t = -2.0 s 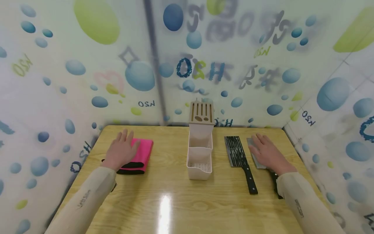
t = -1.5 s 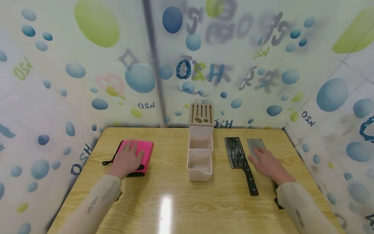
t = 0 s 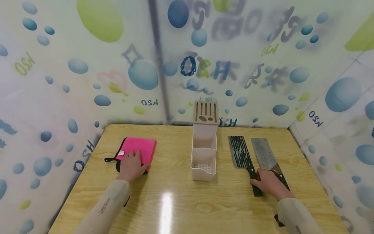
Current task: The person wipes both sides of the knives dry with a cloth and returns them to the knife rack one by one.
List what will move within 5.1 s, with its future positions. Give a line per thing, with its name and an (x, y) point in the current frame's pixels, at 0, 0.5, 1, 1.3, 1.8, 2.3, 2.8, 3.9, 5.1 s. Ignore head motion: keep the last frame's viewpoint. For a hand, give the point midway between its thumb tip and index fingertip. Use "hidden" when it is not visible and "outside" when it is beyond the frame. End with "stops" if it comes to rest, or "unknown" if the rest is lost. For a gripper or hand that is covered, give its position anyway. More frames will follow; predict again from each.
pink cloth with black trim: (138, 150) (138, 150) (137, 152) (137, 152) (139, 150) (145, 141) (151, 132) (167, 118) (186, 111)
black striped cleaver: (243, 159) (243, 159) (243, 156) (244, 151) (244, 147) (243, 134) (240, 124) (215, 126) (205, 130)
left hand: (141, 159) (140, 162) (141, 164) (139, 165) (134, 160) (136, 147) (143, 138) (156, 123) (176, 117)
right hand: (251, 180) (251, 182) (253, 177) (253, 170) (253, 163) (253, 149) (249, 144) (230, 146) (218, 147)

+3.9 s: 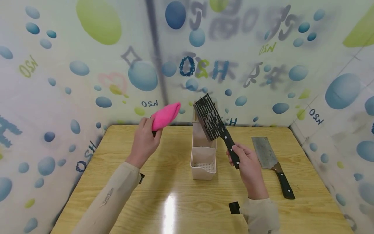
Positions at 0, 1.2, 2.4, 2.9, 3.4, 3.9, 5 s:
pink cloth with black trim: (164, 117) (182, 110) (180, 107) (180, 107) (184, 111) (188, 115) (194, 121)
black striped cleaver: (213, 125) (204, 129) (201, 130) (201, 130) (202, 130) (204, 132) (210, 133)
left hand: (155, 123) (175, 117) (183, 112) (185, 113) (188, 116) (193, 120) (199, 129)
right hand: (229, 145) (217, 146) (212, 147) (212, 146) (213, 145) stops

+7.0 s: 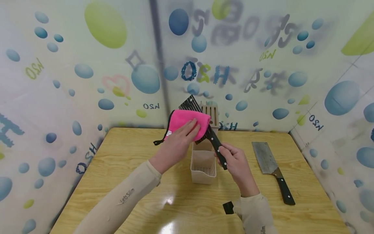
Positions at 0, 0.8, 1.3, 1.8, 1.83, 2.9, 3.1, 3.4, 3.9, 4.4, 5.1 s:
pink cloth with black trim: (188, 124) (184, 119) (181, 116) (178, 113) (178, 113) (173, 109) (173, 109) (174, 111) (177, 114) (180, 117) (184, 120)
black striped cleaver: (209, 133) (204, 133) (202, 133) (202, 134) (202, 134) (200, 135) (200, 135) (201, 134) (202, 133) (204, 131) (206, 131)
left hand: (191, 133) (188, 127) (184, 124) (182, 120) (182, 120) (176, 115) (177, 116) (178, 118) (182, 122) (185, 125) (188, 129)

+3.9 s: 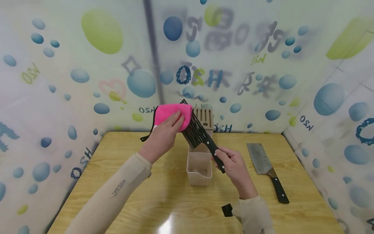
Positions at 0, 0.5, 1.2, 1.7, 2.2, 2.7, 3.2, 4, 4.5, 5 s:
pink cloth with black trim: (172, 116) (176, 119) (179, 122) (181, 124) (185, 126) (184, 126) (180, 123) (175, 117) (170, 112) (170, 113)
black striped cleaver: (198, 134) (199, 133) (200, 132) (202, 132) (206, 135) (206, 135) (202, 132) (198, 133) stops
left hand: (177, 124) (180, 127) (184, 130) (185, 133) (188, 136) (187, 135) (184, 131) (178, 123) (174, 119) (173, 119)

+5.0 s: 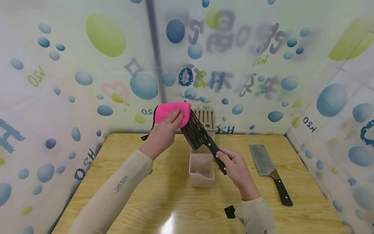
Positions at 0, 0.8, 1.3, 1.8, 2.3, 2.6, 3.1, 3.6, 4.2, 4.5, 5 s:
pink cloth with black trim: (172, 114) (177, 121) (184, 128) (188, 129) (191, 131) (193, 132) (191, 129) (184, 122) (175, 115) (172, 111) (168, 111)
black striped cleaver: (199, 135) (201, 133) (207, 133) (210, 137) (192, 109) (192, 109) (191, 107) (204, 137) (197, 136) stops
left hand: (176, 121) (182, 129) (188, 136) (193, 138) (197, 144) (200, 148) (198, 141) (192, 132) (180, 122) (177, 118) (173, 118)

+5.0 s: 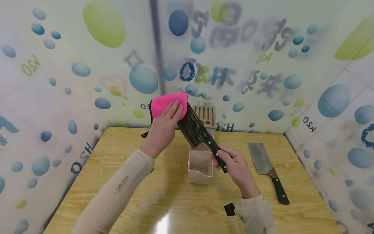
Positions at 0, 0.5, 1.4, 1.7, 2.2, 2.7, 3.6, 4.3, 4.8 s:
pink cloth with black trim: (169, 107) (167, 109) (182, 118) (188, 121) (193, 124) (195, 126) (194, 125) (186, 116) (187, 113)
black striped cleaver: (197, 132) (198, 130) (203, 130) (208, 132) (191, 102) (191, 103) (193, 102) (208, 126) (207, 126)
left hand: (174, 114) (173, 117) (188, 125) (194, 130) (198, 133) (200, 138) (200, 137) (193, 126) (192, 124)
right hand: (212, 149) (214, 149) (212, 146) (212, 145) (211, 142) (210, 140) (210, 138) (211, 138) (212, 140)

